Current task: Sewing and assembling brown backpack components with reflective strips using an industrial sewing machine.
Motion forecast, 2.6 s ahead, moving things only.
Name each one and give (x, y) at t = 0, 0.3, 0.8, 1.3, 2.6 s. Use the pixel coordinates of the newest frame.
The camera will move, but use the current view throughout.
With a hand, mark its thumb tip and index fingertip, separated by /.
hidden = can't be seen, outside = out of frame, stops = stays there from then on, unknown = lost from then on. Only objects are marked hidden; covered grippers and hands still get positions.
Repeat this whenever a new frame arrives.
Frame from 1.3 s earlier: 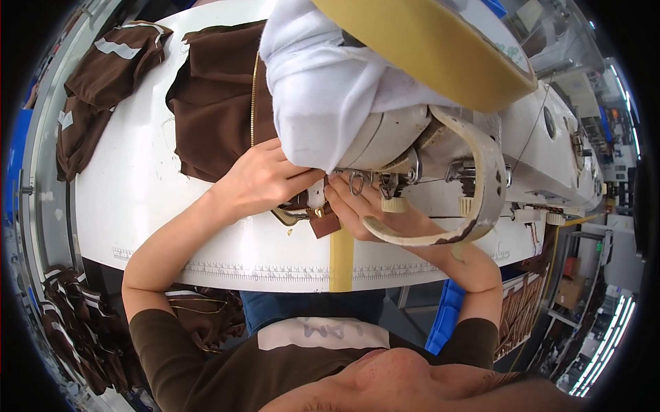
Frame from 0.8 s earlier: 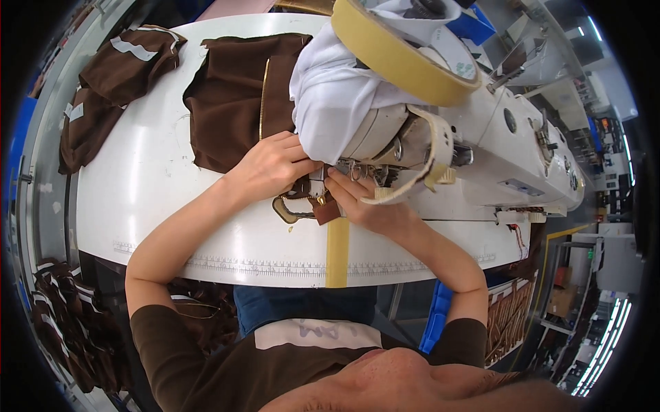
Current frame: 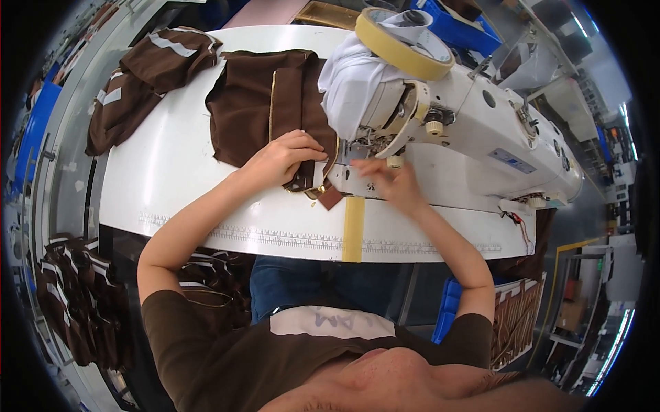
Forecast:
brown backpack panel with gold zipper: (273, 115) (257, 132) (235, 153) (231, 202) (291, 238)
left hand: (299, 160)/(322, 156) (264, 194)/(284, 194) (259, 220)/(274, 188) (219, 152)/(211, 139) (311, 220)/(305, 128)
right hand: (363, 180)/(353, 176) (316, 221)/(309, 216) (283, 195)/(283, 189) (274, 201)/(288, 171) (343, 216)/(341, 206)

